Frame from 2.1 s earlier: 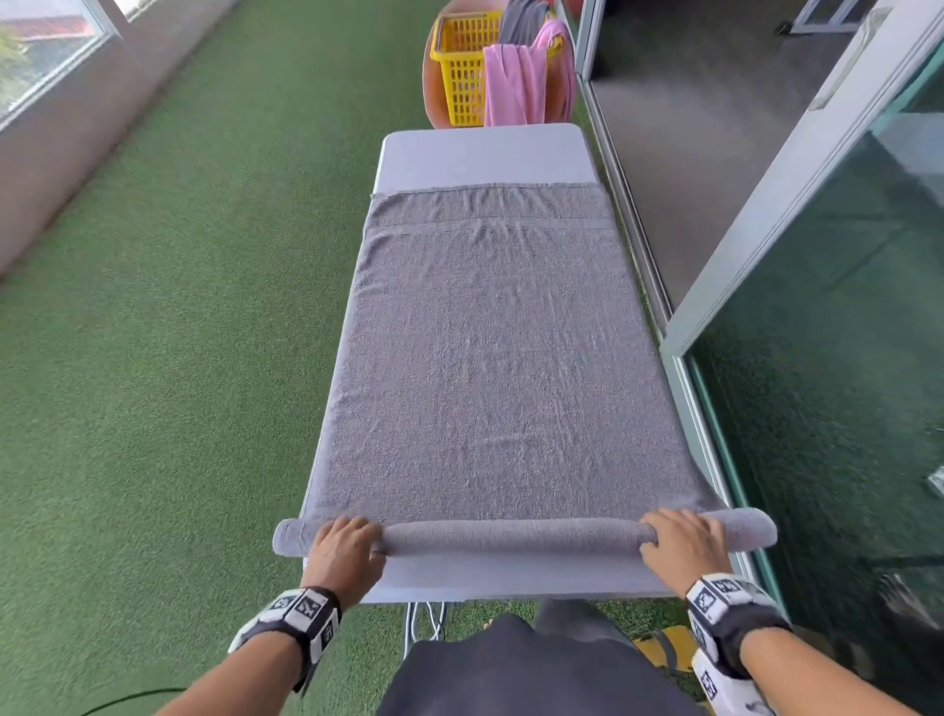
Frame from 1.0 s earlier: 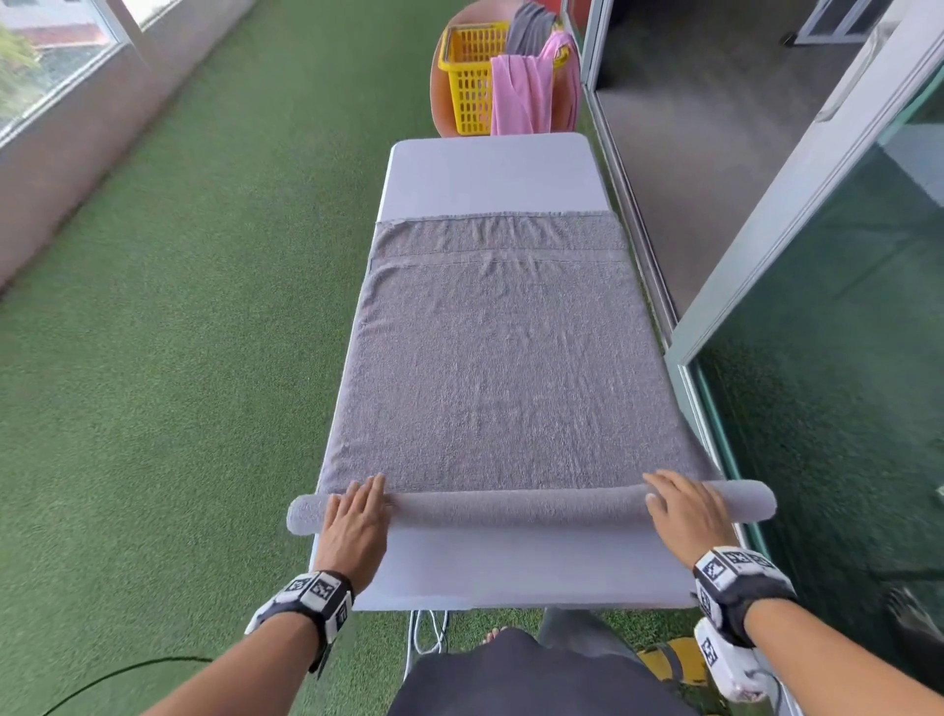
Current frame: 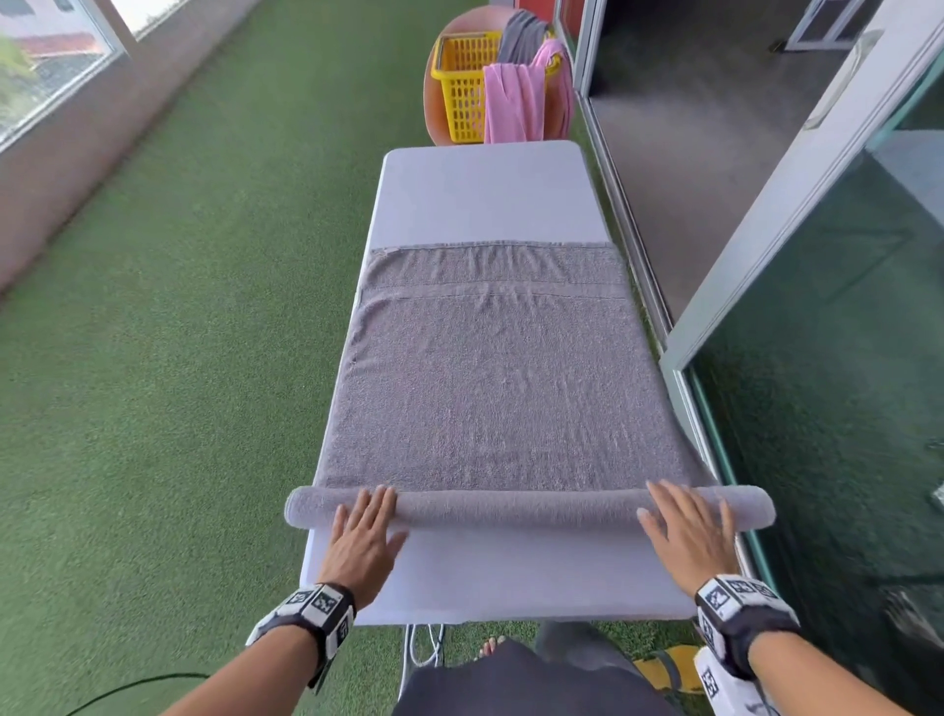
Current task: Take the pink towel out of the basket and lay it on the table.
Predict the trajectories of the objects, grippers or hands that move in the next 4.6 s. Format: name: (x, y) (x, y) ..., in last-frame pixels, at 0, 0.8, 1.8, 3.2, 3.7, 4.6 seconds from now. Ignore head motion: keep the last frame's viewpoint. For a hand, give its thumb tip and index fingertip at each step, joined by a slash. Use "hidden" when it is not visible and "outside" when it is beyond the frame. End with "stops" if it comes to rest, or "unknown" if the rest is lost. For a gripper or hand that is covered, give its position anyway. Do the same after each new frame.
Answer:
gray towel: (512, 393) (502, 438) (509, 422) (508, 438) (510, 439) (509, 476)
left hand: (396, 525)/(384, 482) (360, 623)/(367, 604) (394, 563)/(390, 513) (386, 542)/(383, 526) (381, 536)/(386, 511) (376, 623)/(381, 580)
right hand: (647, 512)/(652, 481) (643, 588)/(634, 551) (635, 546)/(644, 507) (645, 551)/(636, 516) (641, 528)/(635, 497) (649, 596)/(643, 554)

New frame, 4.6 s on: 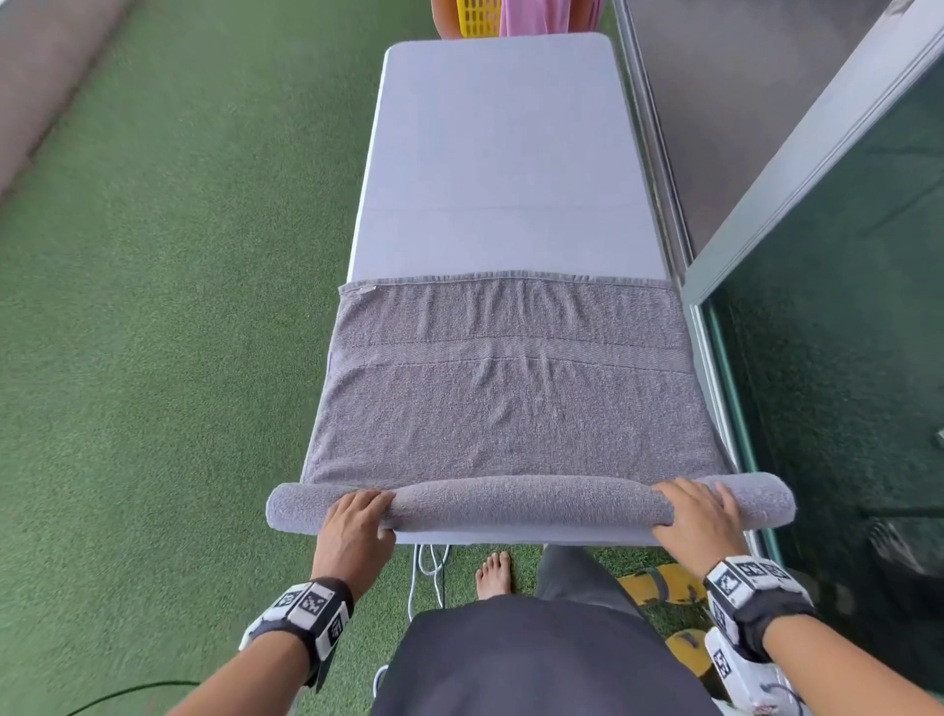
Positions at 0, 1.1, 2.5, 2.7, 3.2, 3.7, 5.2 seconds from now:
gray towel: (519, 409) (523, 411) (521, 425) (524, 432) (526, 415) (528, 368) (527, 424)
left hand: (387, 542)/(391, 505) (404, 497)/(397, 471) (394, 451)/(391, 417) (406, 490)/(405, 433) (413, 465)/(411, 413) (414, 380)/(396, 348) (517, 483)/(497, 485)
right hand: (654, 525)/(650, 486) (650, 503)/(645, 458) (645, 438)/(629, 407) (624, 476)/(626, 421) (618, 453)/(622, 397) (615, 364)/(621, 337) (542, 460)/(575, 446)

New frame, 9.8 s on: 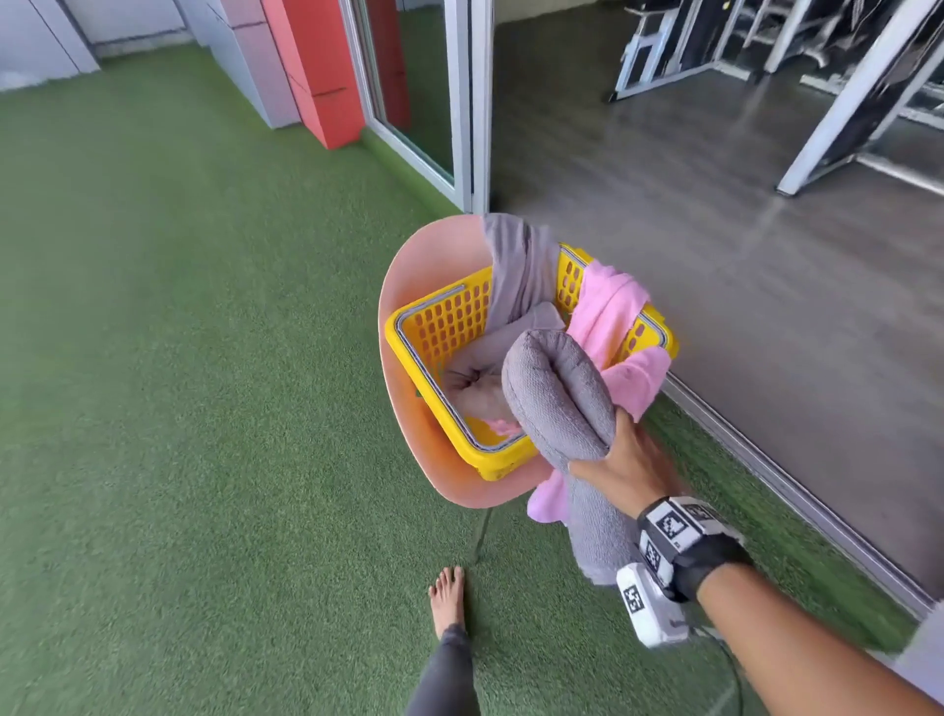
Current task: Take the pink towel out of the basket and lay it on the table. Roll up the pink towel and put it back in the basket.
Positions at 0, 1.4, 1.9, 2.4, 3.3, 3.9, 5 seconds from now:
pink towel: (631, 387) (614, 401) (618, 399) (723, 413) (930, 580) (786, 527) (829, 509)

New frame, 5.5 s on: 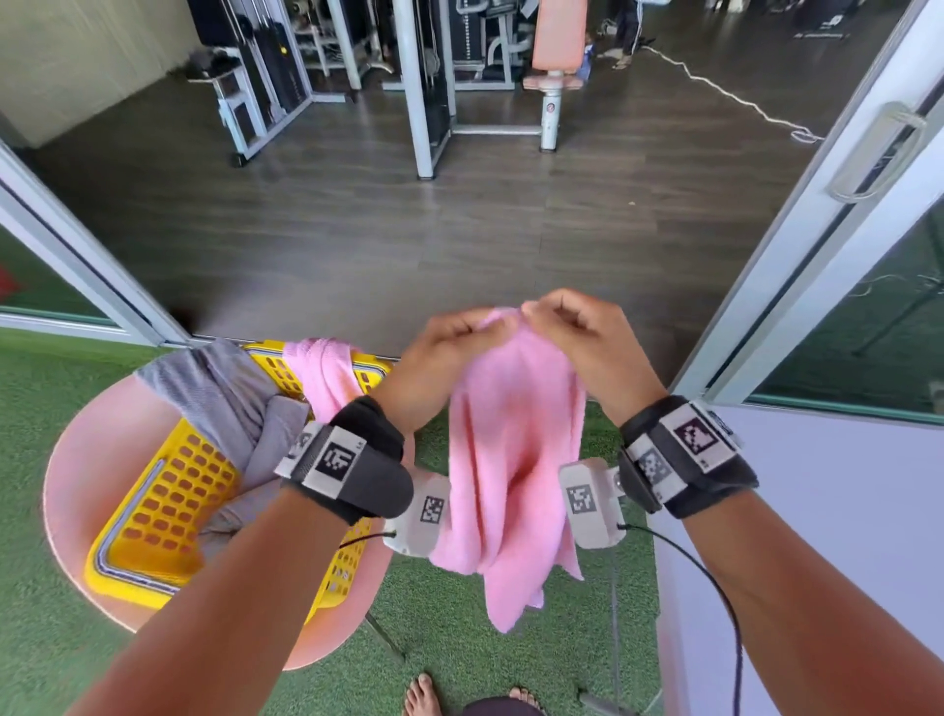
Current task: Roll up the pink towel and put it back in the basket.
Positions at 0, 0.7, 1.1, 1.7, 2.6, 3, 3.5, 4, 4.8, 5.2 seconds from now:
pink towel: (513, 450) (519, 467) (519, 479) (539, 478) (541, 461) (544, 468) (518, 453) (509, 443) (522, 461) (542, 471)
left hand: (520, 329)/(530, 343) (529, 350)/(529, 379) (518, 356)/(522, 369) (540, 337)/(552, 358) (532, 323)/(541, 345) (544, 334)/(553, 355) (505, 305)/(511, 329) (492, 302)/(485, 329) (526, 325)/(542, 335) (550, 362)/(571, 380)
right hand: (527, 310)/(535, 337) (544, 308)/(574, 341) (544, 345)/(573, 375) (542, 315)/(545, 345) (540, 307)/(553, 345) (545, 300)/(559, 331) (526, 347)/(556, 375) (535, 343)/(571, 372) (549, 326)/(586, 351) (559, 312)/(570, 255)

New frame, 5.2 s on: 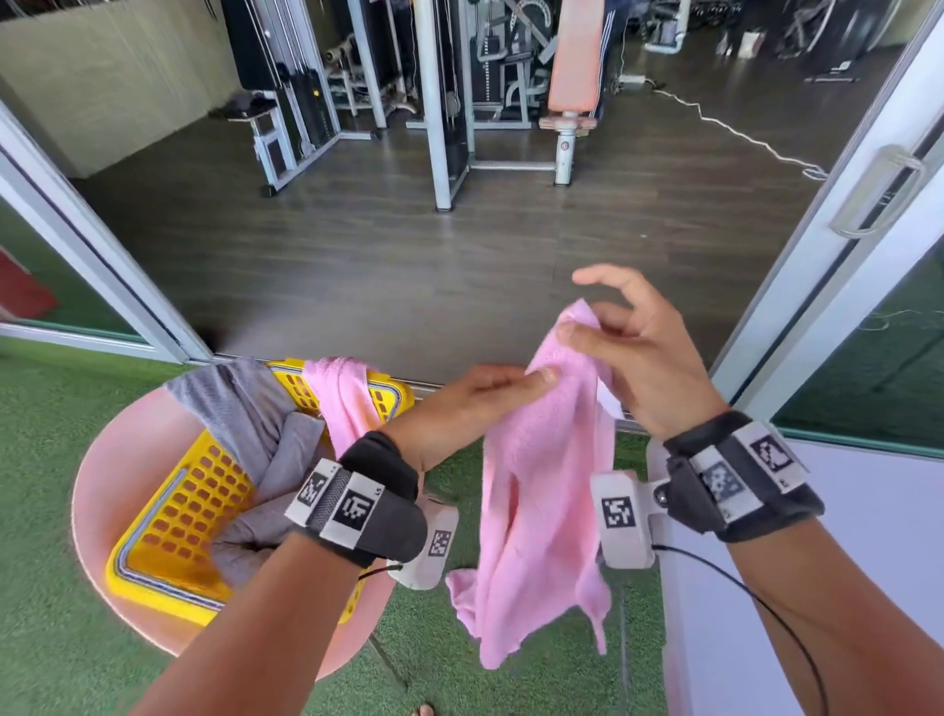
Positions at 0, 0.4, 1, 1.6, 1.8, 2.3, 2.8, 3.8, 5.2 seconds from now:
pink towel: (543, 480) (525, 459) (513, 451) (520, 453) (494, 431) (515, 441) (508, 468) (619, 564) (942, 646)
left hand: (552, 377)/(571, 395) (535, 338)/(549, 358) (502, 249)/(501, 306) (509, 279)/(525, 325) (464, 225)/(435, 277) (469, 253)/(455, 280) (481, 305)/(468, 333) (539, 658)/(571, 703) outside
right hand: (560, 332)/(571, 281) (557, 301)/(549, 310) (542, 307)/(542, 321) (526, 307)/(517, 304) (527, 357)/(535, 382) (556, 348)/(578, 377) (588, 382)/(621, 422) (676, 394)/(660, 404) outside

